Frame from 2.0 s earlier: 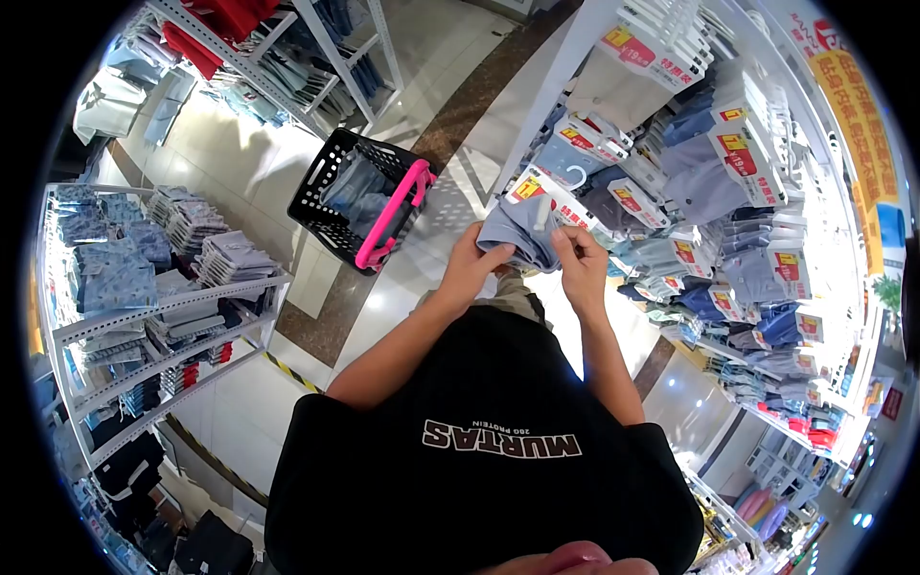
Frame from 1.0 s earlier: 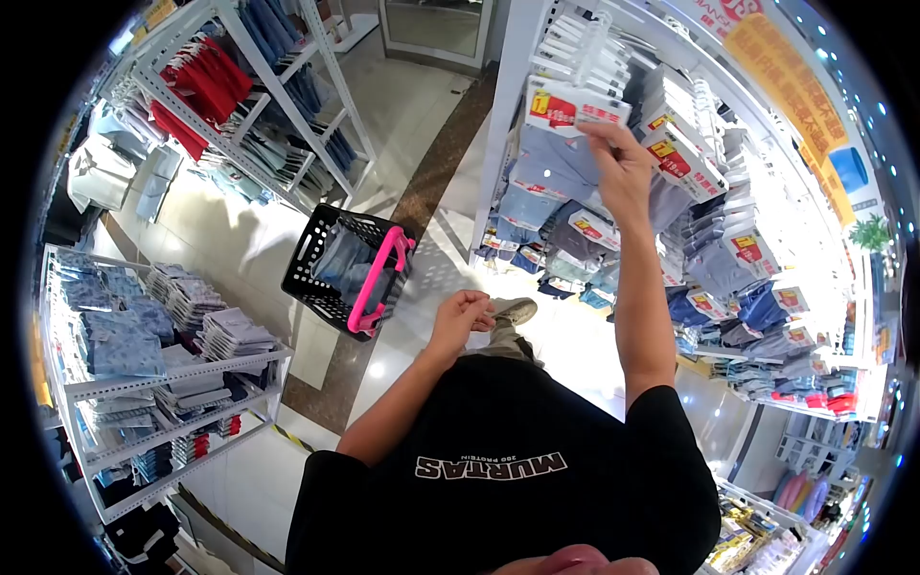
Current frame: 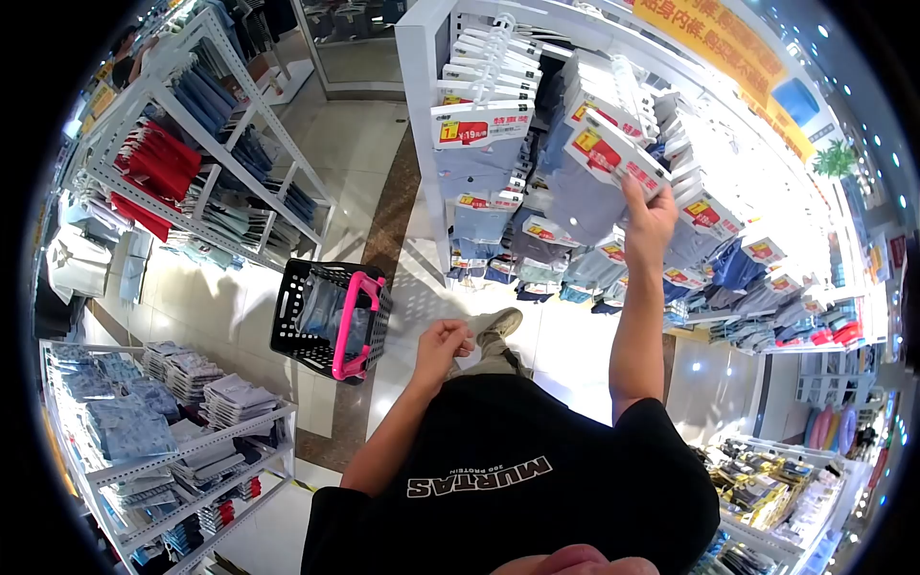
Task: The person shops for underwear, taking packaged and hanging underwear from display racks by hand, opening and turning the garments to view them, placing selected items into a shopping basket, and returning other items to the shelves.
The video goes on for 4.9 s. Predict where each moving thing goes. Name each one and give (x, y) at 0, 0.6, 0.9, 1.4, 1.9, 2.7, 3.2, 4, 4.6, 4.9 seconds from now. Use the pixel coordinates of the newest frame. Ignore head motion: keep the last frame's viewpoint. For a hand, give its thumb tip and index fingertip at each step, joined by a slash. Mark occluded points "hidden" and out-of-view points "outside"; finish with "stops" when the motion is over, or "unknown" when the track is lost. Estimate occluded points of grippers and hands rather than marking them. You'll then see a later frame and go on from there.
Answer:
lavender-gray underwear with price card: (601, 180) (526, 286) (521, 294) (536, 307) (478, 294) (475, 310) (478, 315) (469, 316) (466, 319) (481, 300)
left hand: (463, 329)/(465, 326) (498, 321)/(492, 320) (465, 318)/(476, 324) (511, 358)/(500, 308) (451, 311)/(456, 297) (464, 326)/(471, 318) (462, 321)/(473, 325) (464, 332)/(471, 325) (428, 323)/(436, 334) (449, 333)/(452, 335)
right hand: (631, 176)/(633, 169) (547, 263)/(549, 244) (558, 252)/(540, 245) (550, 254)/(524, 257) (522, 282)/(511, 272) (502, 292)/(490, 299) (484, 303)/(484, 296) (474, 315)/(477, 310) (475, 314)/(472, 305) (499, 300)/(497, 284)

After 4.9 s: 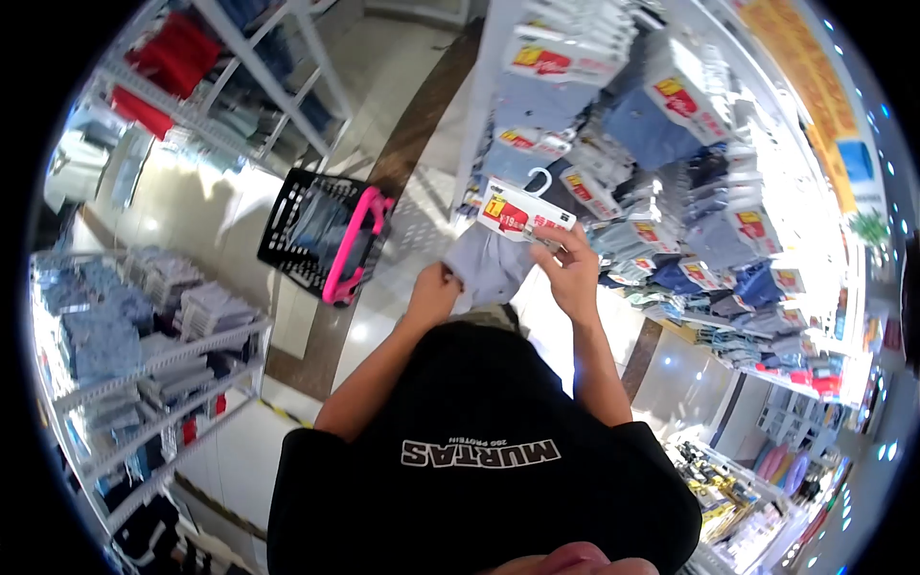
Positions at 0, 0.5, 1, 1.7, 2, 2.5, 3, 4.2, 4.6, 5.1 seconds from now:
lavender-gray underwear with price card: (506, 244) (672, 163) (666, 152) (685, 141) stops
black shopping basket with pink handle: (323, 234) (326, 234) (316, 231) (307, 243) (297, 246) (282, 247) (262, 272) (280, 336) (295, 333) (320, 317)
left hand: (462, 272)/(464, 276) (385, 241)/(381, 238) (350, 256)/(350, 265) (352, 254)/(343, 262) (343, 247)/(335, 249) (318, 224)/(311, 229) (264, 203)/(260, 214) (184, 251)/(192, 265) (176, 293)/(186, 301) (193, 305)/(200, 307)
right hand: (534, 249)/(535, 232) (718, 190)/(717, 176) (692, 176)/(693, 163) (373, 240)/(356, 210) (343, 232)/(332, 226) (315, 207)/(310, 205) (255, 199)/(252, 201) (179, 279)/(170, 285) (174, 320)/(172, 328) (191, 332)/(191, 336)

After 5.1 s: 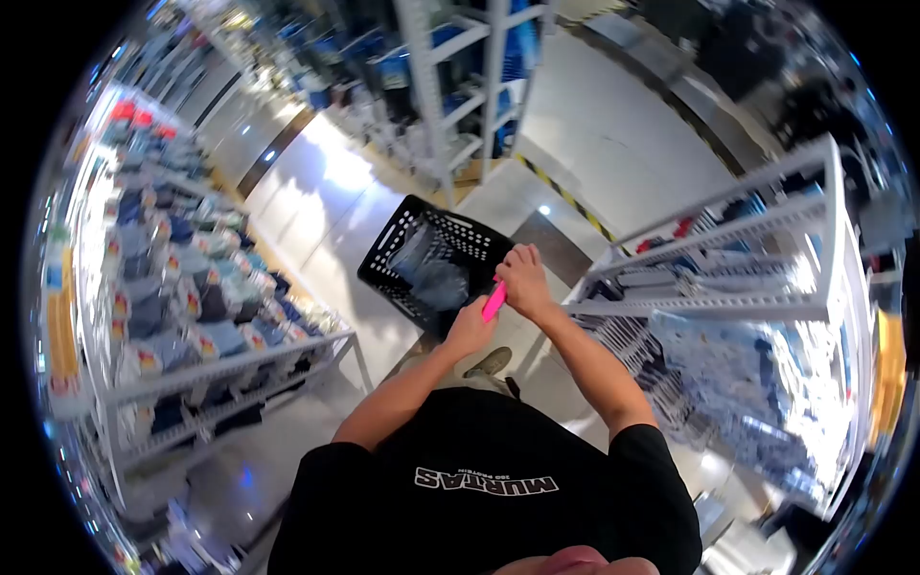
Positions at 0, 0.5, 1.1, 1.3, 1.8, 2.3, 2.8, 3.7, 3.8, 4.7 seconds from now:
black shopping basket with pink handle: (434, 269) (366, 253) (347, 226) (346, 226) (353, 235) stops
light blue patterned underwear on white hanger: (712, 359) (712, 359) (712, 359) (712, 359) (712, 359) (712, 359) (701, 377) (682, 455) (682, 468) (687, 461)
left hand: (496, 312)/(490, 307) (370, 288)/(369, 284) (308, 255)/(302, 258) (308, 250)/(302, 240) (536, 370)/(548, 346) (690, 365)/(700, 334) (680, 365)/(685, 364) (685, 414)/(678, 408) (696, 429)/(685, 429) (694, 459)/(694, 452)
right hand: (502, 281)/(505, 277) (381, 257)/(380, 252) (430, 295)/(436, 289) (512, 345)/(520, 343) (624, 386)/(640, 383) (754, 423)/(768, 429) (789, 423)/(808, 423) (777, 460)/(765, 453) (777, 466)/(765, 451) (777, 451)/(769, 445)

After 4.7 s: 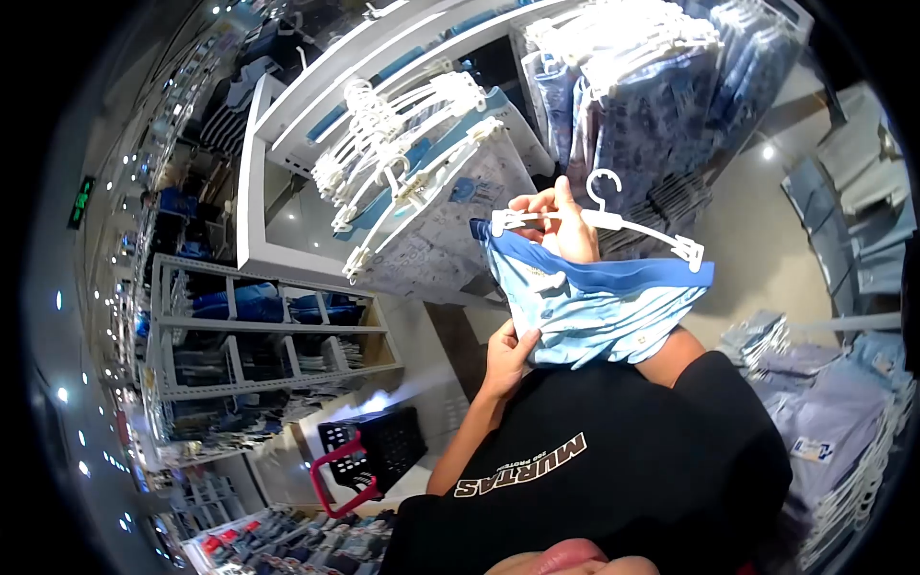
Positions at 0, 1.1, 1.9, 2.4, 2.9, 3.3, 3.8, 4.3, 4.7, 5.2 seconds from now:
light blue patterned underwear on white hanger: (592, 302) (569, 339) (524, 321) (525, 330) (521, 325) (515, 317) stops
left hand: (535, 329)/(540, 316) (469, 311)/(513, 287) (500, 320)/(502, 305) (495, 321)/(499, 313) (497, 319)/(498, 312) (503, 316)/(501, 311) (504, 317)/(501, 312) (503, 318)/(504, 313) (505, 318)/(502, 315) (500, 313)/(497, 309)
right hand: (567, 180)/(535, 209) (493, 326)/(474, 306) (512, 327)/(502, 295) (525, 336)/(519, 298) (522, 327)/(524, 311) (519, 324)/(509, 307) (519, 323)/(513, 308) (520, 325)/(514, 311) (522, 324)/(514, 308) (517, 338)/(504, 300)

